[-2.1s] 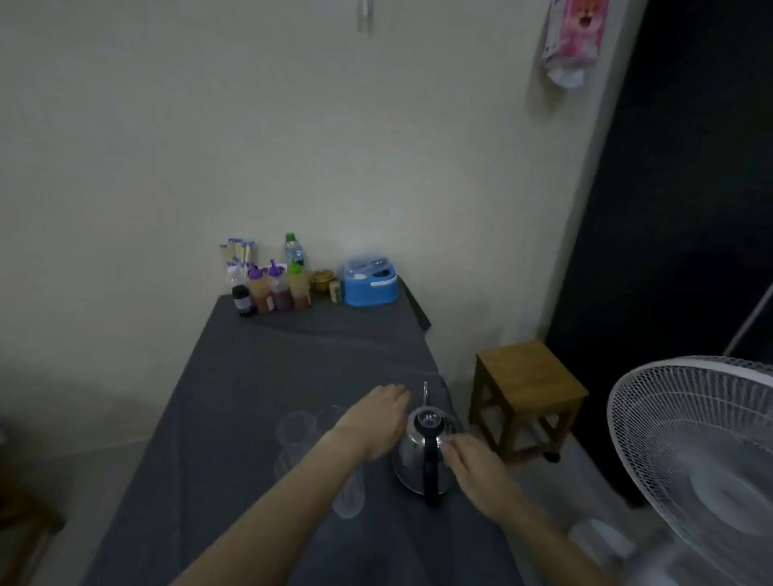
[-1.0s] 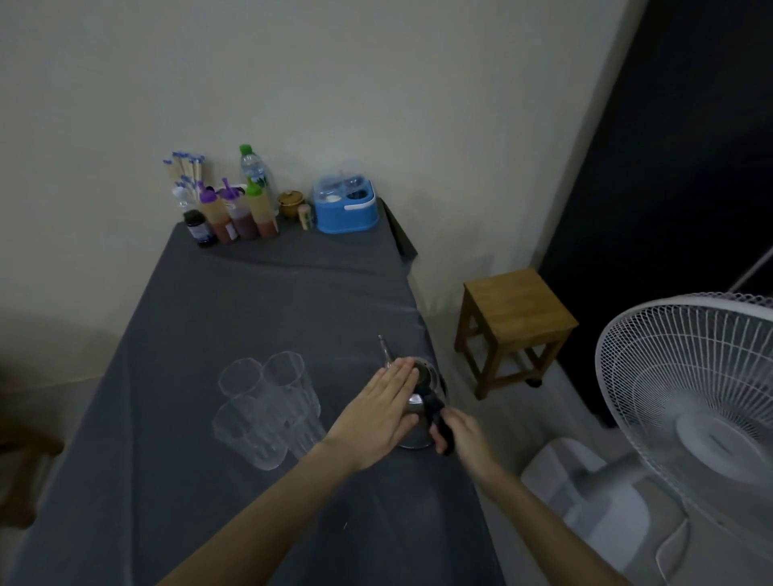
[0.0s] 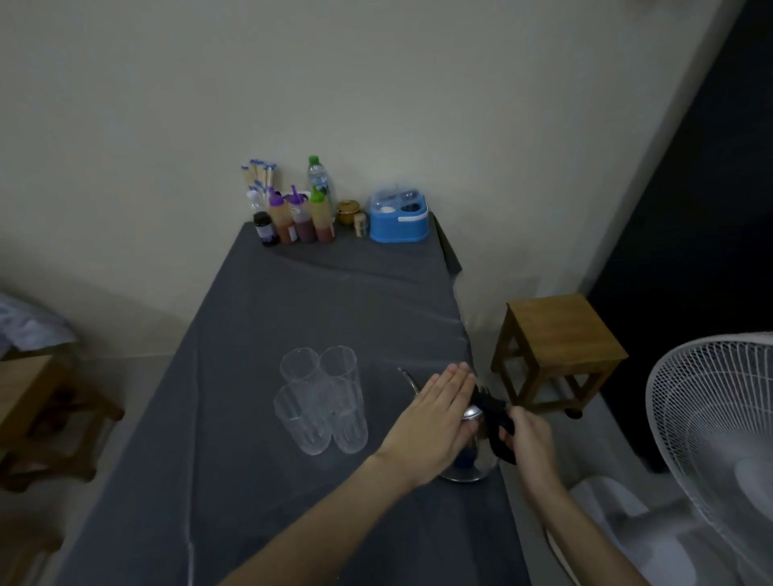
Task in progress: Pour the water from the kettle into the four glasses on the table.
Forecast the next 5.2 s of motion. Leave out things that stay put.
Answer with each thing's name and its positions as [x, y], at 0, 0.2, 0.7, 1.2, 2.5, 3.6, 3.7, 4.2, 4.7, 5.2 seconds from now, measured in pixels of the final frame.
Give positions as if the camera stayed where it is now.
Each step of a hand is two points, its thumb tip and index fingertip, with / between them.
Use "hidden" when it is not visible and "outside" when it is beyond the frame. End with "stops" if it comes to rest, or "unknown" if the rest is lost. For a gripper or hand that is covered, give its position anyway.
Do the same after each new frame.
stainless steel kettle with black handle: [467, 437] [452, 440] [434, 444] [424, 440] [428, 438] [434, 433] [433, 432] [433, 429] [430, 435] [420, 444]
left hand: [475, 416]/[469, 371] [458, 419]/[452, 371] [429, 422]/[417, 370] [410, 422]/[398, 363] [402, 423]/[394, 360] [404, 407]/[385, 357] [404, 407]/[385, 356] [403, 405]/[384, 354] [396, 417]/[388, 356] [401, 412]/[403, 353]
right hand: [509, 411]/[498, 424] [494, 410]/[481, 419] [469, 396]/[457, 415] [452, 379]/[440, 403] [449, 368]/[448, 399] [441, 356]/[445, 392] [440, 354]/[445, 389] [440, 354]/[442, 389] [444, 357]/[443, 392] [461, 371]/[445, 398]

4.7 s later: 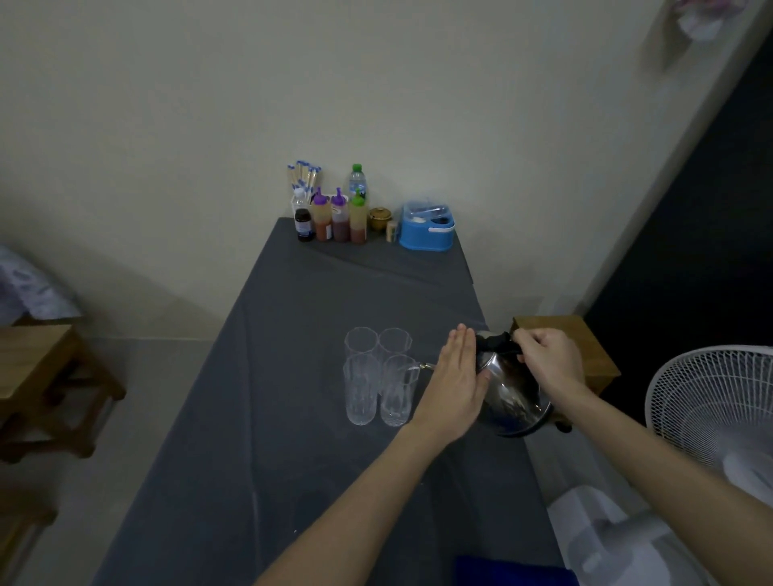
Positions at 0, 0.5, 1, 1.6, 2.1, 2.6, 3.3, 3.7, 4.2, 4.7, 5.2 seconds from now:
stainless steel kettle with black handle: [512, 388] [502, 395] [477, 371] [472, 362] [470, 356] [469, 350] [468, 349] [466, 351] [468, 350] [468, 357] [476, 360]
left hand: [493, 367]/[468, 328] [496, 365]/[483, 326] [462, 347]/[446, 305] [442, 346]/[423, 307] [435, 343]/[418, 306] [434, 341]/[415, 302] [432, 341]/[413, 304] [429, 342]/[412, 305] [432, 341]/[413, 302] [437, 339]/[421, 302] [467, 328]/[457, 296]
right hand: [515, 333]/[515, 360] [528, 345]/[516, 364] [491, 317]/[484, 340] [468, 303]/[472, 334] [459, 298]/[461, 324] [456, 295]/[459, 320] [454, 294]/[459, 322] [453, 294]/[457, 323] [455, 293]/[459, 322] [467, 301]/[471, 330] [502, 316]/[491, 337]

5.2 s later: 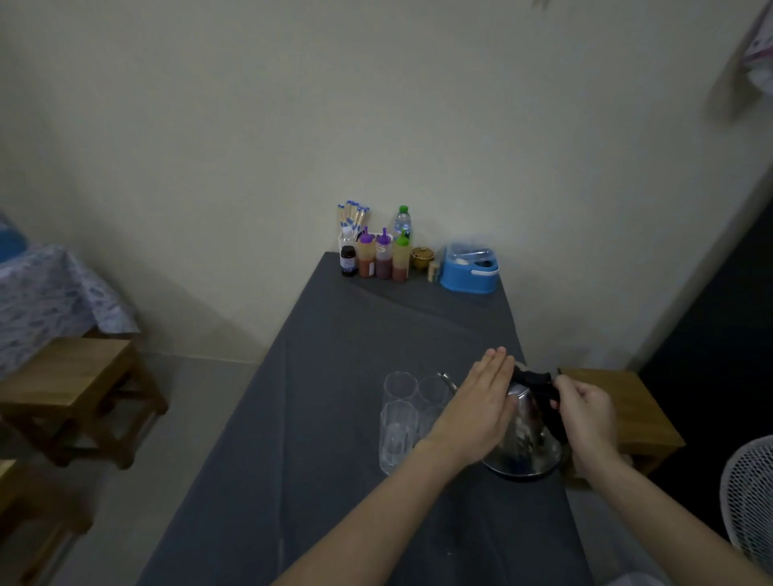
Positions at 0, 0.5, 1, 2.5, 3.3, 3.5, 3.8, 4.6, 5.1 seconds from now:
stainless steel kettle with black handle: [525, 426] [539, 402] [537, 392] [528, 382] [534, 378] [535, 384] [534, 399] [492, 369] [488, 360]
left hand: [519, 393]/[507, 354] [520, 383]/[493, 347] [509, 382]/[483, 346] [497, 375]/[473, 338] [503, 373]/[476, 333] [503, 370]/[481, 332] [515, 371]/[494, 332] [468, 352]/[442, 320] [460, 358]/[432, 321]
right hand: [555, 380]/[543, 401] [543, 350]/[547, 379] [528, 340]/[535, 366] [516, 329]/[522, 353] [520, 323]/[528, 347] [528, 328]/[534, 354] [545, 344]/[544, 370] [485, 314]/[484, 337] [471, 307]/[475, 329]

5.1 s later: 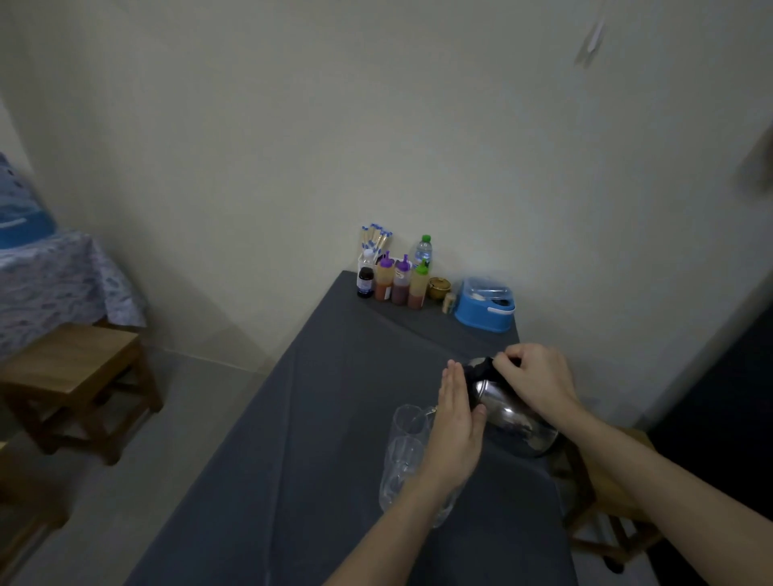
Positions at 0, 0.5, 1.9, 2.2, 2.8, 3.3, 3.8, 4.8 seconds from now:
stainless steel kettle with black handle: [511, 410] [510, 402] [496, 385] [494, 383] [489, 382] [499, 397] [544, 481] [543, 510]
left hand: [482, 403]/[456, 361] [479, 400]/[451, 358] [466, 393]/[434, 355] [462, 393]/[429, 356] [458, 393]/[427, 357] [475, 388]/[448, 351] [560, 445]/[554, 410] [563, 506]/[553, 476]
right hand: [498, 352]/[500, 375] [490, 346]/[495, 368] [466, 337]/[475, 354] [462, 336]/[473, 354] [454, 338]/[467, 357] [488, 343]/[494, 363] [592, 457]/[578, 473] [577, 523]/[576, 532]

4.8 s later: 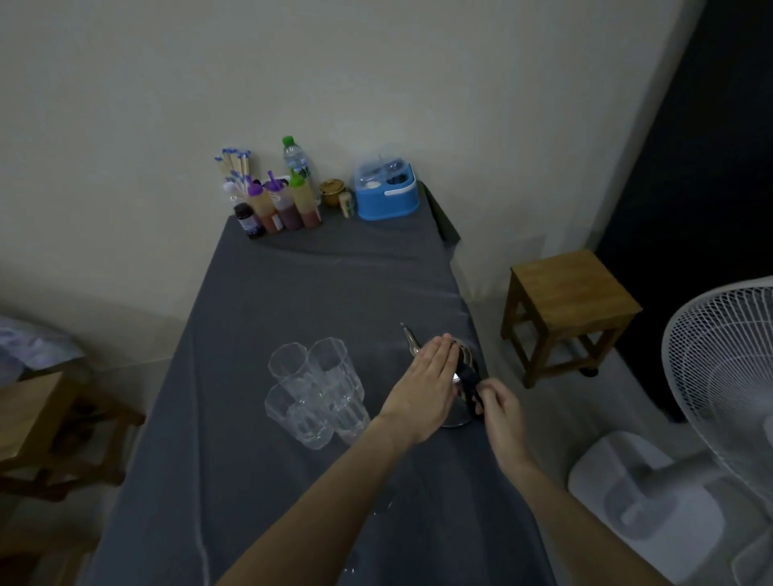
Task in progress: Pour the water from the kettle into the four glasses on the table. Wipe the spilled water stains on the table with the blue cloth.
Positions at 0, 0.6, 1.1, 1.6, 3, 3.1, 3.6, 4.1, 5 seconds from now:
blue cloth: hidden outside outside outside [440, 507] [435, 506] [262, 575] [466, 509] [281, 558]
left hand: [452, 382]/[447, 353] outside/[461, 534] outside outside outside stops
right hand: [478, 388]/[473, 399] outside outside outside [419, 502]/[429, 467] [414, 497]/[420, 465] [237, 584]/[241, 546] [447, 507]/[452, 477] outside/[252, 555]

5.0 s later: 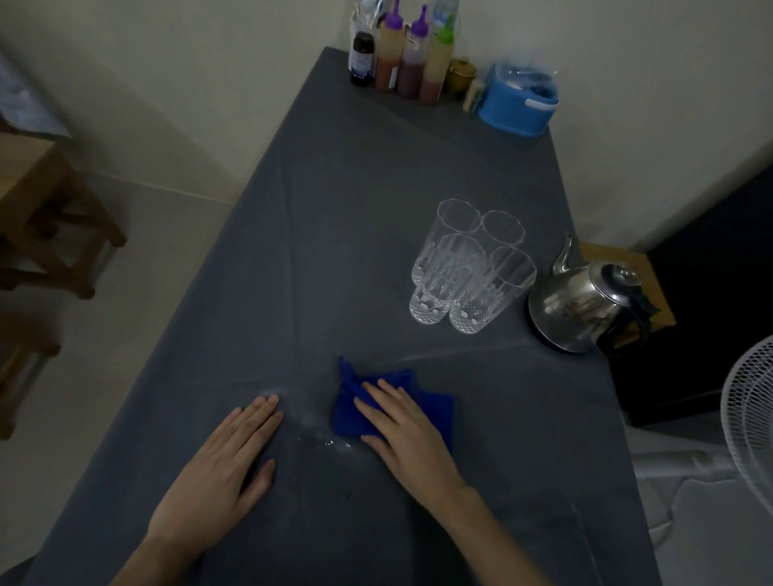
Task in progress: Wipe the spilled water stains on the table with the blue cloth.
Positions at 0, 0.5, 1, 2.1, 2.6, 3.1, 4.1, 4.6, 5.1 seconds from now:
blue cloth: [391, 410] [515, 398] [338, 442] [326, 483] [539, 499] [268, 511] [297, 493] [508, 478] [357, 454]
left hand: [278, 456]/[281, 411] [272, 459]/[280, 411] [242, 440]/[253, 404] [231, 457]/[239, 413] [234, 458]/[242, 415] [228, 456]/[240, 416] [224, 459]/[239, 415] stops
right hand: [362, 434]/[356, 397] [498, 400]/[499, 374] [307, 466]/[301, 430] [307, 521]/[283, 492] [514, 529]/[510, 475] [251, 547]/[228, 514] [280, 535]/[251, 497] [505, 517]/[478, 465] [336, 484]/[320, 447]

